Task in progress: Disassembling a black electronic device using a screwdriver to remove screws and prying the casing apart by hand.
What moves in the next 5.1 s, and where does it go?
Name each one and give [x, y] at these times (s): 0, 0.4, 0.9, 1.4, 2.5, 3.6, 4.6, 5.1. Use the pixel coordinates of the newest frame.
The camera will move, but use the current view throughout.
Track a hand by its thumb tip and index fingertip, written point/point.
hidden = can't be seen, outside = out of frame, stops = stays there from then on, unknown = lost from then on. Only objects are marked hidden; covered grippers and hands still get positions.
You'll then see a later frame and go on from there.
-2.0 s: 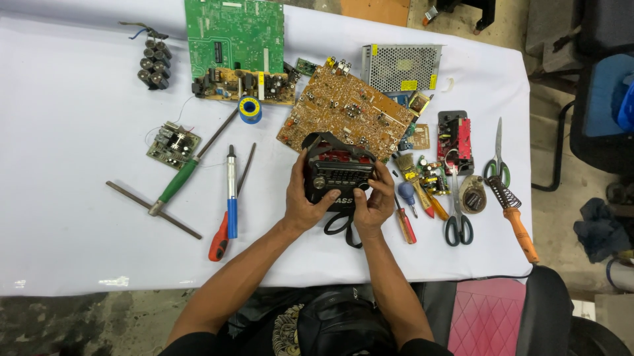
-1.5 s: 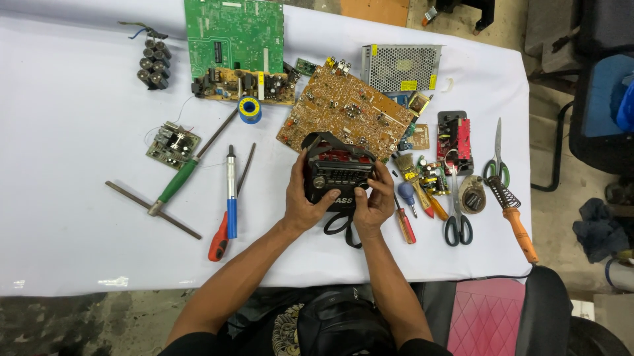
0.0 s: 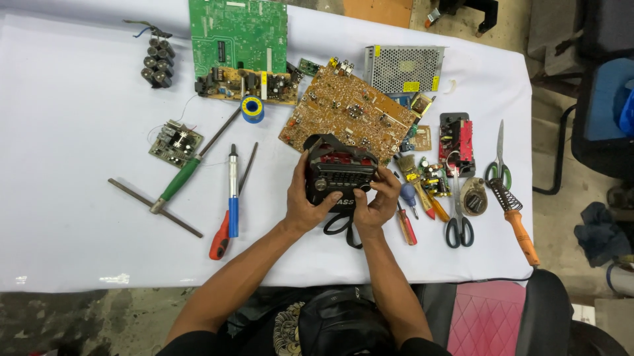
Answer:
left hand: [340, 192]/[305, 151] [341, 192]/[305, 151] [341, 192]/[306, 151] [341, 192]/[305, 151] [341, 191]/[306, 150] [340, 190]/[305, 150] [342, 180]/[316, 144] [341, 182]/[315, 148]
right hand: [357, 190]/[372, 185] [355, 192]/[376, 182] [355, 193]/[378, 181] [356, 194]/[377, 180] [362, 192]/[374, 181] [355, 189]/[388, 161] [348, 180]/[376, 152] [349, 181]/[377, 150]

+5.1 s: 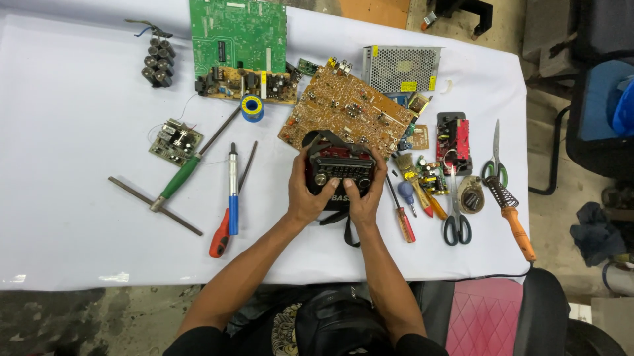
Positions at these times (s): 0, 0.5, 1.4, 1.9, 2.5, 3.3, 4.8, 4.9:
left hand: [339, 178]/[313, 145] [336, 181]/[313, 144] [335, 182]/[313, 146] [335, 185]/[314, 145] [337, 185]/[312, 147] [324, 156]/[320, 150] [314, 159]/[302, 153] [318, 161]/[302, 150]
right hand: [347, 178]/[374, 147] [353, 180]/[374, 150] [348, 181]/[375, 150] [338, 181]/[374, 149] [349, 183]/[375, 152] [367, 184]/[373, 148] [348, 194]/[364, 173] [346, 196]/[364, 174]

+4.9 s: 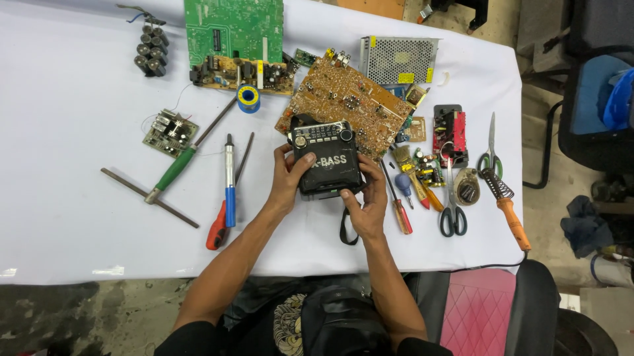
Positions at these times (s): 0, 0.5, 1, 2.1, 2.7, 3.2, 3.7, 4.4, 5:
black and red X-BASS portable radio: [327, 160] [329, 161] [332, 164] [328, 161] [326, 161] [339, 170] [355, 178] [349, 181] [350, 182]
left hand: [314, 154]/[297, 144] [318, 164]/[295, 139] [326, 173]/[295, 136] [315, 167]/[293, 138] [310, 164]/[295, 141] [334, 188]/[303, 134] [339, 202]/[332, 159] [333, 204]/[326, 163] [336, 205]/[330, 165]
right hand: [342, 189]/[360, 167] [341, 196]/[362, 165] [345, 200]/[366, 160] [358, 196]/[367, 163] [354, 196]/[363, 165] [361, 187]/[369, 151] [366, 202]/[389, 165] [356, 200]/[384, 155] [370, 188]/[385, 171]

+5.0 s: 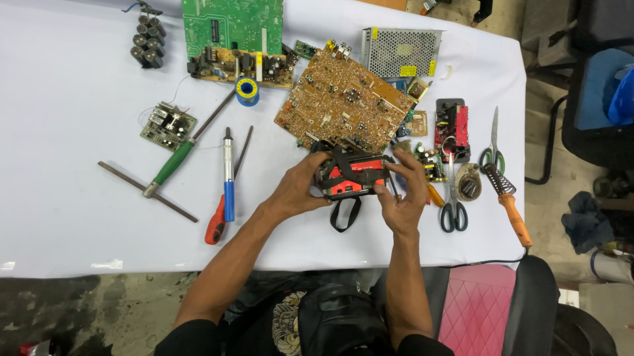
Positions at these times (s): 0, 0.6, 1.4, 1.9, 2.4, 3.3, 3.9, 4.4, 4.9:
black and red X-BASS portable radio: [353, 176] [352, 178] [352, 177] [351, 178] [354, 176] [340, 167] stops
left hand: [338, 199]/[332, 158] [340, 200]/[337, 157] [337, 200]/[337, 157] [339, 199]/[338, 158] [342, 199]/[339, 157] [336, 181]/[313, 127] [337, 180]/[315, 126] [326, 162]/[311, 125] [336, 169]/[311, 127]
right hand: [373, 182]/[388, 165] [364, 167]/[365, 169] [350, 193]/[362, 192] [355, 197]/[357, 159] [366, 184]/[372, 167] [359, 173]/[373, 160] [371, 172]/[390, 146] [359, 173]/[373, 145] [362, 161]/[369, 148]

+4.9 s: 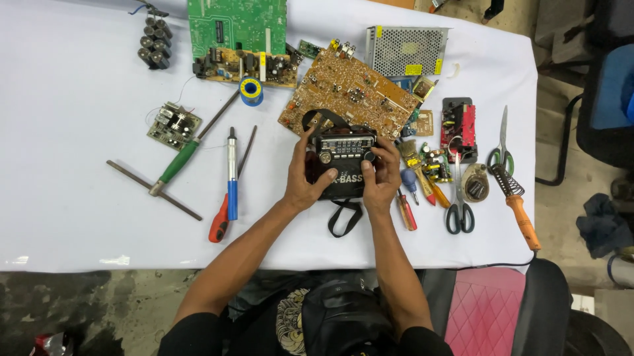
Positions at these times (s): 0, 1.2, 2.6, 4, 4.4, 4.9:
black and red X-BASS portable radio: [344, 165] [343, 166] [323, 165] [319, 164] stops
left hand: [338, 170]/[313, 127] [335, 170]/[313, 129] [304, 145]/[317, 147] [292, 143]/[318, 138] [296, 150]/[312, 141] [297, 149]/[310, 140]
right hand: [364, 162]/[372, 149] [351, 186]/[378, 149] [336, 200]/[355, 173] [337, 199]/[343, 182] [337, 201]/[346, 183] [326, 209]/[329, 203]

